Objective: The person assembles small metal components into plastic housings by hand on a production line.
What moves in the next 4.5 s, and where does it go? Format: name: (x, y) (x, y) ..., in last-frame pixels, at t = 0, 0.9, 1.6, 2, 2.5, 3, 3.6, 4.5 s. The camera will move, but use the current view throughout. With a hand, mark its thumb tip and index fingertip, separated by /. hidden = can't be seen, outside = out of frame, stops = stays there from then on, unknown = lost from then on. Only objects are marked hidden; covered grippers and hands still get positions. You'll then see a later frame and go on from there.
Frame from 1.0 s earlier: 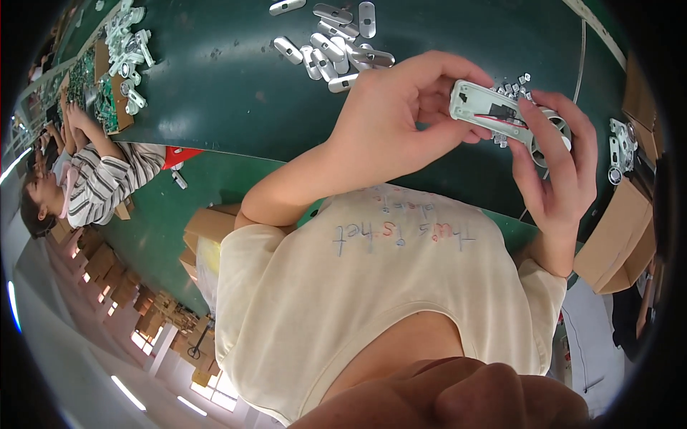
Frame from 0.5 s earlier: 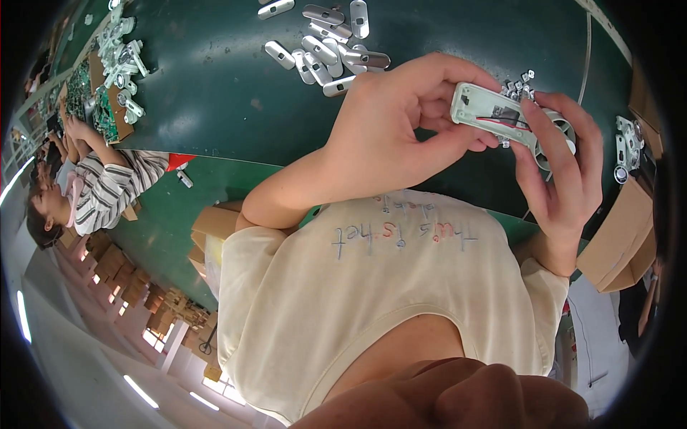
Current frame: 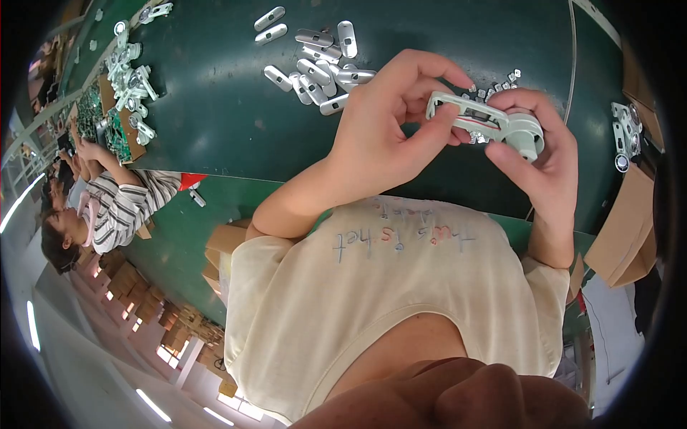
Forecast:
oval silver cover plate: hidden hidden (435, 58) (448, 73) (479, 94) (444, 87) (484, 103) hidden
small silver button: hidden hidden hidden (516, 108) (482, 89) (447, 87) (488, 103) hidden
pale green plastic housing with wires: (622, 148) (622, 148) (622, 148) (622, 148) (622, 148) (615, 132) (605, 112) (501, 127)
left hand: (451, 110)/(455, 82) (355, 34)/(331, 20) (420, 64)/(422, 35) (430, 84)/(428, 45) (449, 104)/(457, 74) (440, 100)/(441, 65) (475, 121)/(484, 82) (470, 140)/(481, 94)

